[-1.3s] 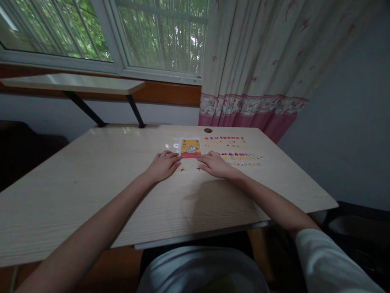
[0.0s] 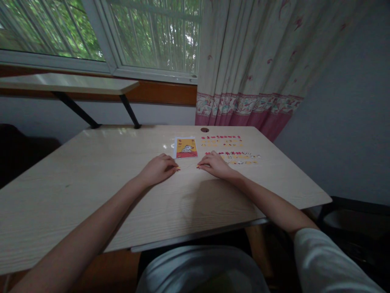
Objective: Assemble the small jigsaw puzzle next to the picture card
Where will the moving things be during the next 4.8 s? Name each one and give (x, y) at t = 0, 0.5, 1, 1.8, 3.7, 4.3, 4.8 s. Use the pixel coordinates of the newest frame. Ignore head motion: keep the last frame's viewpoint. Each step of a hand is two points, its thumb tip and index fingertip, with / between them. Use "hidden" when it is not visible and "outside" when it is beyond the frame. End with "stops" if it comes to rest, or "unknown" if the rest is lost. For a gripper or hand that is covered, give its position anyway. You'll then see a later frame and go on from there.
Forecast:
yellow puzzle piece: (241, 145) (241, 145) (241, 145) (243, 146) (182, 156) (184, 158) (187, 162)
left hand: (178, 168)/(179, 169) (176, 167)/(176, 167) (175, 165)/(175, 166) (175, 166)/(174, 166) (182, 157)/(180, 160) (186, 160)/(182, 162) (187, 163)/(185, 165)
right hand: (199, 167)/(197, 167) (205, 159)/(203, 158) (244, 146)/(243, 144) (242, 147)/(244, 145) (199, 169)/(198, 166) (196, 167)/(196, 165) (194, 162)/(195, 159)

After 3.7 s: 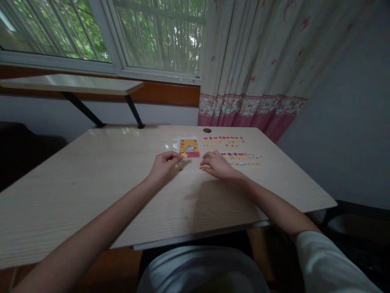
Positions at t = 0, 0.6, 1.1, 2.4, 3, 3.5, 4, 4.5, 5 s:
yellow puzzle piece: (185, 155) (187, 158) (190, 162) (191, 163) (191, 163) (187, 160) (192, 163) (211, 153) (244, 146)
left hand: (185, 157)/(182, 160) (188, 160)/(184, 162) (189, 163)/(187, 165) (189, 164)/(187, 166) (189, 163)/(188, 166) (188, 160)/(184, 162) (191, 164)/(188, 167) (187, 162)/(186, 163) (176, 157)/(175, 158)
right hand: (201, 169)/(200, 167) (198, 167)/(198, 166) (196, 162)/(197, 159) (197, 163)/(196, 161) (196, 163)/(196, 161) (199, 165)/(198, 164) (193, 169)/(192, 158) (212, 156)/(210, 151) (245, 148)/(245, 146)

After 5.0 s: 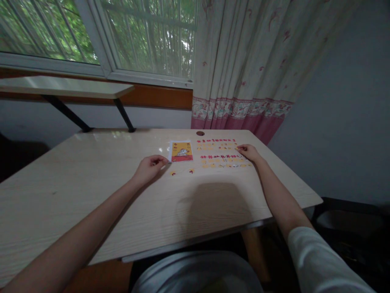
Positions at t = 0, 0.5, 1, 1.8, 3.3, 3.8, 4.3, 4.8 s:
yellow puzzle piece: (230, 144) (230, 144) (229, 144) (187, 172) (190, 168) (182, 171) (178, 173) (178, 173)
left hand: (168, 162)/(168, 163) (167, 161)/(167, 163) (167, 161)/(168, 163) (182, 172)/(182, 174) (166, 167)/(167, 169) (169, 171)/(171, 172) (170, 172)/(172, 173) (167, 173)/(175, 175)
right hand: (238, 150)/(238, 149) (232, 144)/(230, 142) (231, 147)/(229, 146) (186, 174)/(187, 170) (192, 170)/(191, 166) (185, 172)/(185, 170) (180, 174)/(181, 171) (180, 174)/(181, 171)

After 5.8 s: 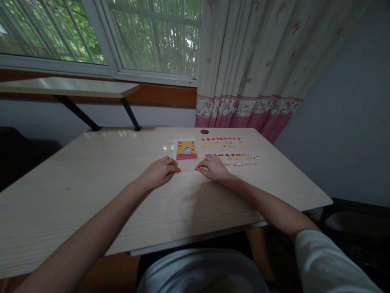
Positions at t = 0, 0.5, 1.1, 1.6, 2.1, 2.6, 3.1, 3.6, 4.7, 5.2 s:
yellow puzzle piece: (215, 144) (215, 144) (215, 144) (215, 144) (215, 144) (215, 145) (197, 161) (189, 164) (186, 160) (183, 158)
left hand: (175, 171)/(180, 172) (175, 171)/(180, 172) (176, 171)/(176, 171) (176, 170)/(176, 171) (174, 169)/(176, 170) (174, 168)/(175, 169) (187, 172)/(190, 173) (187, 167)/(187, 169) (184, 163)/(185, 158) (182, 161)/(182, 157)
right hand: (198, 169)/(197, 168) (199, 168)/(198, 168) (199, 168)/(198, 168) (207, 155)/(206, 156) (217, 148)/(216, 147) (217, 148)/(216, 147) (196, 163)/(198, 160) (191, 169)/(193, 163) (195, 167)/(194, 161) (198, 171)/(199, 169)

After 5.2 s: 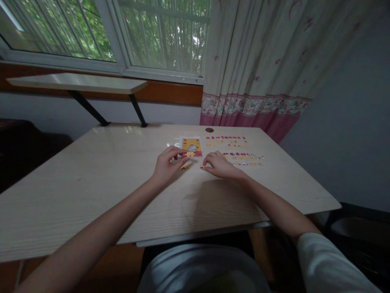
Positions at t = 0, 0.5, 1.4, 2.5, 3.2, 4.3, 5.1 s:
yellow puzzle piece with red mark: (202, 168) (201, 171) (201, 160) (200, 160) (200, 161) (200, 160) (202, 163)
yellow puzzle piece: (190, 155) (191, 155) (195, 159) (195, 159) (195, 160) (195, 159) (197, 163)
right hand: (203, 168)/(204, 167) (203, 171)/(204, 171) (202, 159)/(202, 158) (201, 161)/(202, 159) (201, 161)/(201, 159) (201, 160)/(201, 157) (203, 162)/(203, 160)

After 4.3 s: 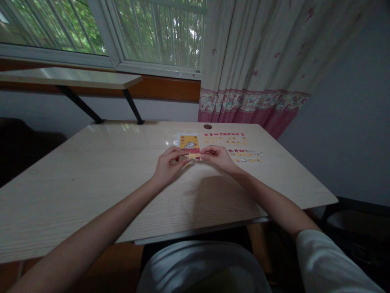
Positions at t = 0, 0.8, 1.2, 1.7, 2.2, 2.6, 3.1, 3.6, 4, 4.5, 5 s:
yellow puzzle piece: (193, 156) (194, 160) (195, 165) stops
left hand: (189, 159)/(191, 154) (189, 162)/(190, 156) (181, 164)/(184, 164) (177, 164)/(183, 167) (177, 164)/(183, 166) (177, 164)/(183, 166) (176, 162)/(181, 163) (176, 163)/(181, 164) (175, 163)/(182, 164) (176, 163)/(182, 164) (180, 163)/(186, 163)
right hand: (199, 157)/(199, 154) (201, 159)/(201, 157) (202, 162)/(201, 163) (201, 167)/(199, 166) (202, 167)/(199, 166) (202, 166)/(199, 166) (218, 143)/(213, 142) (216, 145)/(213, 144) (216, 146)/(214, 147) (216, 146)/(213, 146) (209, 145)/(205, 144)

